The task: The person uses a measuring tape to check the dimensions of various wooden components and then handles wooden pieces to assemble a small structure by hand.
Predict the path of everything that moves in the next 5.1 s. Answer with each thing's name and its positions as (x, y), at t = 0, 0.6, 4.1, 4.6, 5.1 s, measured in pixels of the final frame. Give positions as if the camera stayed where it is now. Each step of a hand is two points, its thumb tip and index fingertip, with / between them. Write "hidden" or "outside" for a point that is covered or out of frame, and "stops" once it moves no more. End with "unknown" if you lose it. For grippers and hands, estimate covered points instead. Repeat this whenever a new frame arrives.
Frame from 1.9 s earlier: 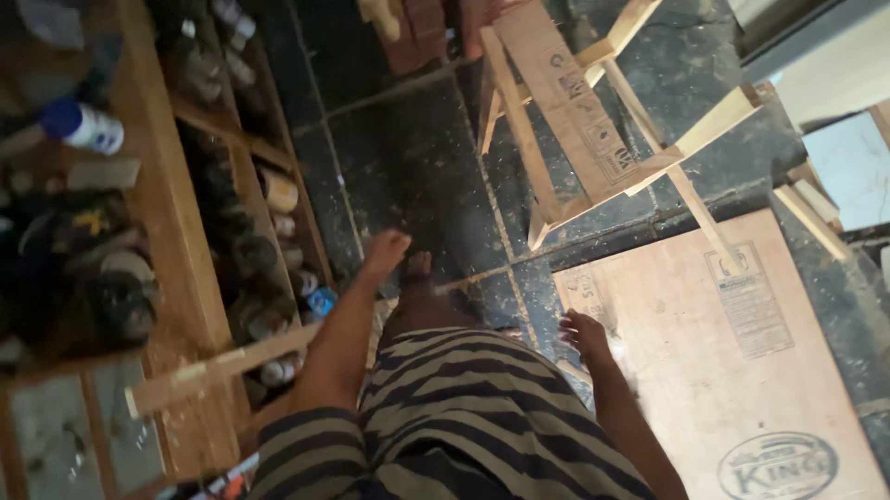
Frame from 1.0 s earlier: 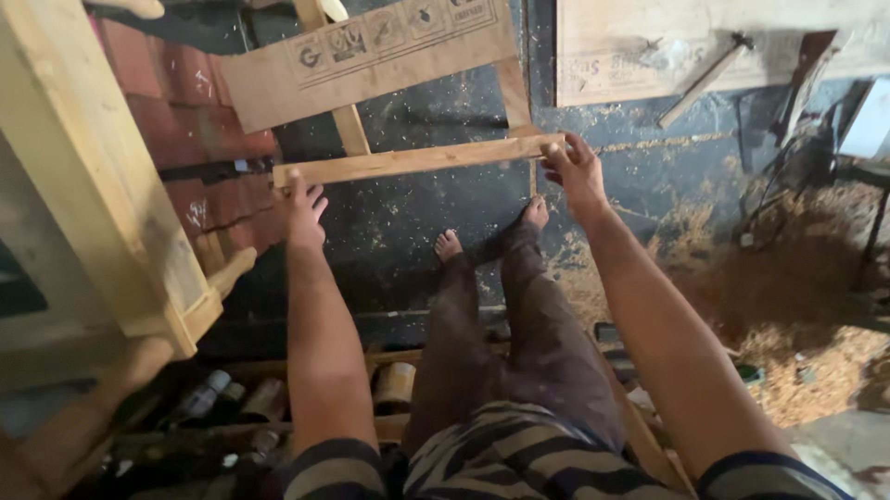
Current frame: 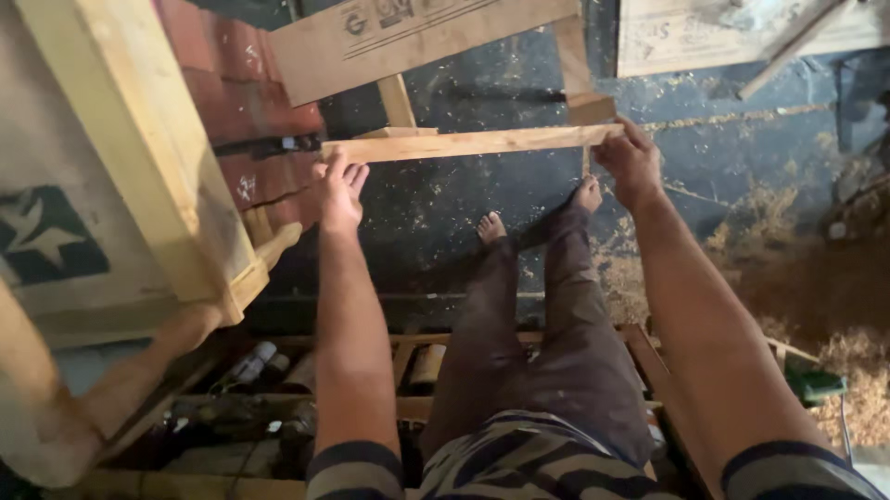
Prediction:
short wooden slat: (470, 143) (471, 141) hidden (804, 189) (624, 97)
left hand: (340, 152)/(335, 156) (364, 178)/(347, 148) unknown

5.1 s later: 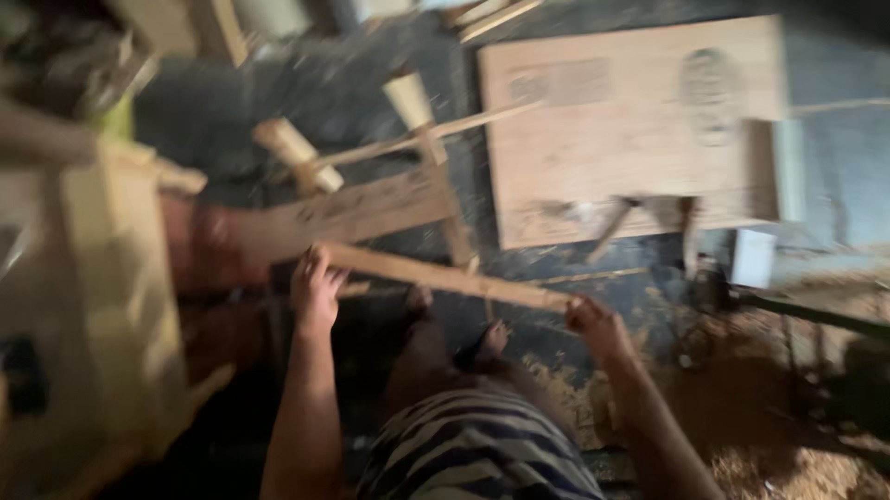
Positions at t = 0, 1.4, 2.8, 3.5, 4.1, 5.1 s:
short wooden slat: (448, 279) (392, 286) (388, 282) (395, 285) stops
left hand: (336, 268)/(329, 249) (296, 301)/(297, 296) (294, 297)/(290, 287) (297, 312)/(291, 302) (299, 307)/(291, 301) (300, 306)/(294, 303)
right hand: (573, 306)/(568, 296) (492, 273)/(493, 267) (492, 272)/(494, 262) (500, 269)/(499, 256) stops

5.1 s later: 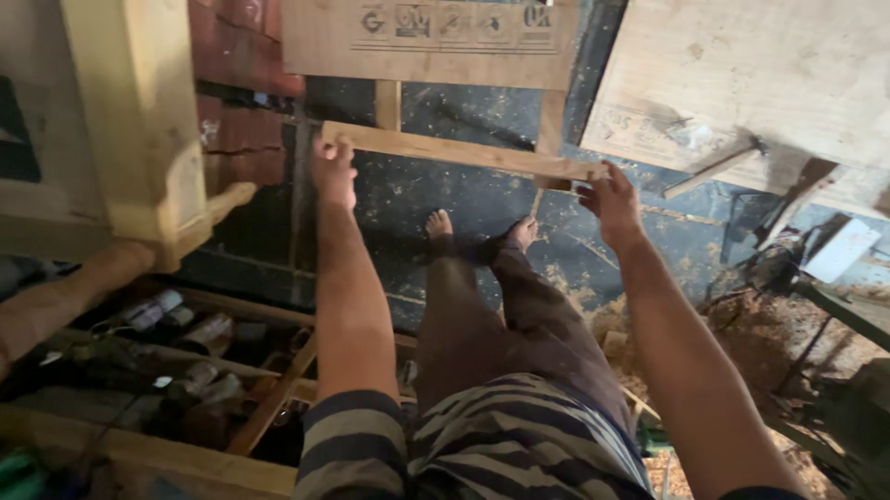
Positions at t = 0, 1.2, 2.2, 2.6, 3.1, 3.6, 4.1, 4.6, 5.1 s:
short wooden slat: (464, 153) (467, 148) (456, 148) (442, 143) (444, 143) (434, 142) stops
right hand: (595, 177)/(600, 161) (596, 166)/(595, 156) (580, 165)/(579, 159) (571, 171)/(569, 157) (575, 185)/(564, 168) (574, 183)/(554, 162) (565, 157)/(556, 159) (566, 158)/(560, 150) (577, 231)/(572, 243)

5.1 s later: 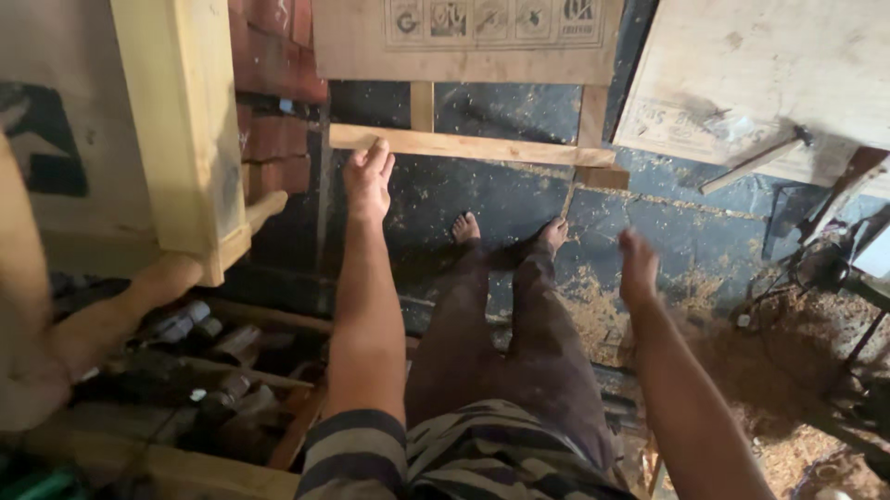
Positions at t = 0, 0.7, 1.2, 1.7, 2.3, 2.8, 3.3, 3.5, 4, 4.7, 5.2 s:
short wooden slat: (473, 147) (471, 138) (475, 138) (475, 139) (471, 137) (455, 163) (481, 253) (502, 270) (582, 245) (889, 222) outside
wooden chair frame with plywood strip: (501, 44) (501, 44) (501, 44) (501, 44) (501, 44) (501, 44) (501, 44) (501, 44) (501, 44) (521, 27) (503, 38)
left hand: (381, 144)/(379, 140) (380, 135)/(377, 129) (382, 135)/(380, 126) (382, 135)/(381, 127) (377, 133)/(382, 131) (336, 166)/(345, 156) (415, 219)/(419, 212) (431, 223)/(435, 217) (514, 179)/(518, 179) (623, 154)/(593, 158) (605, 152)/(586, 159)
right hand: (629, 231)/(621, 243) (616, 362)/(619, 356) (602, 366)/(607, 356) (598, 367)/(603, 358) (602, 365)/(605, 355) (641, 351)/(647, 327) (544, 349)/(573, 290) (564, 350)/(595, 298) (638, 340)/(660, 324) (872, 327)/(867, 307) outside

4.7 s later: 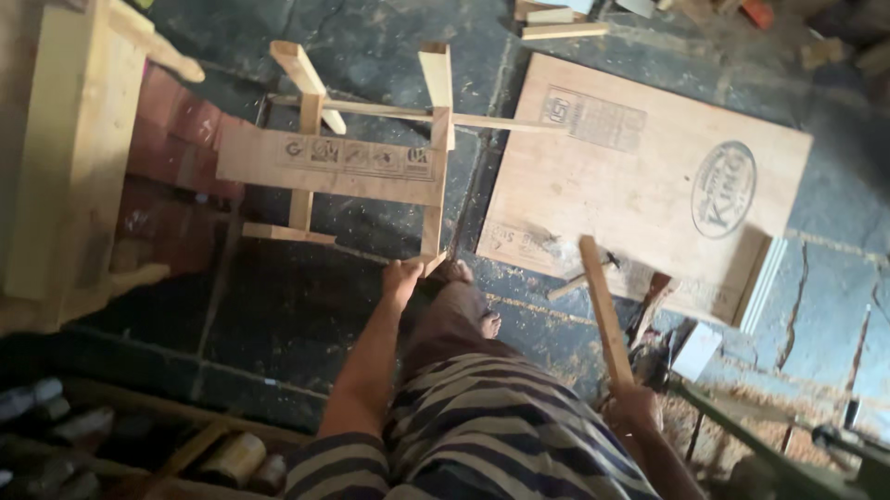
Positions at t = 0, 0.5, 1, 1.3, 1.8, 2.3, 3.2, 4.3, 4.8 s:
short wooden slat: (606, 319) (621, 206) (487, 71) (399, 125) (326, 181) (318, 154) (336, 79) (328, 159) (336, 160)
left hand: (426, 258)/(412, 260) (416, 255)/(407, 261) (433, 267)/(428, 273) (503, 281)/(501, 291) (558, 306)/(561, 316) (532, 300)/(527, 312) (524, 300)/(519, 311) (522, 351)/(525, 351) (523, 353)/(519, 353)
right hand: (604, 400)/(604, 386) (633, 277)/(644, 285) (576, 111)/(583, 99) (482, 105)/(478, 89) (396, 159)/(389, 149) (396, 153)/(401, 146) (407, 120)/(412, 113) (410, 183)/(410, 167) (416, 181)/(412, 162)

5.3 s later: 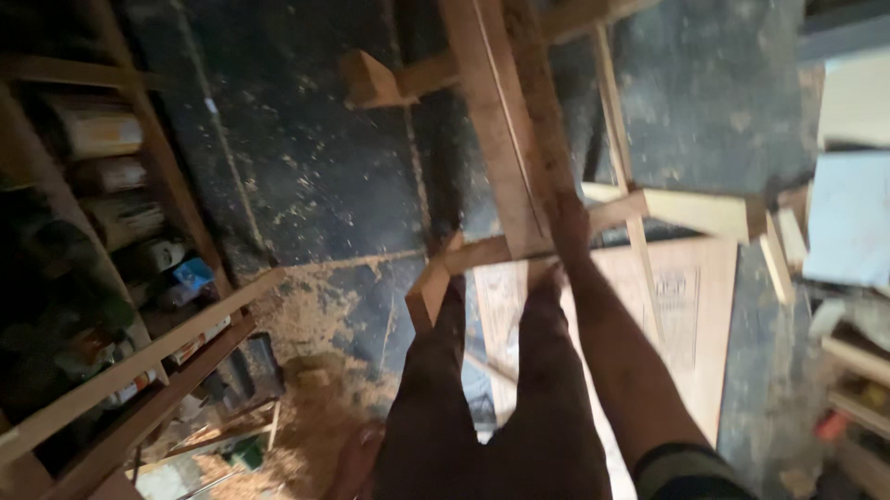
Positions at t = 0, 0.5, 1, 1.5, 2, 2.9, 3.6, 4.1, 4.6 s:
measuring tape: hidden hidden hidden hidden hidden (477, 359) (558, 361) (553, 319) (558, 305)
left hand: (384, 425)/(383, 418) (381, 410)/(382, 406) (392, 377)/(391, 371) (340, 333)/(338, 323) (376, 342)/(375, 324) (459, 360)/(454, 351) (468, 89)/(465, 96) (469, 82)/(456, 86) (468, 67)/(455, 73)
right hand: (547, 202)/(558, 191) (567, 289)/(567, 288) outside/(582, 482) outside/(582, 477) outside/(568, 494) (467, 386)/(480, 343) (541, 361)/(547, 347) (539, 323)/(539, 313) (546, 299)/(543, 303)

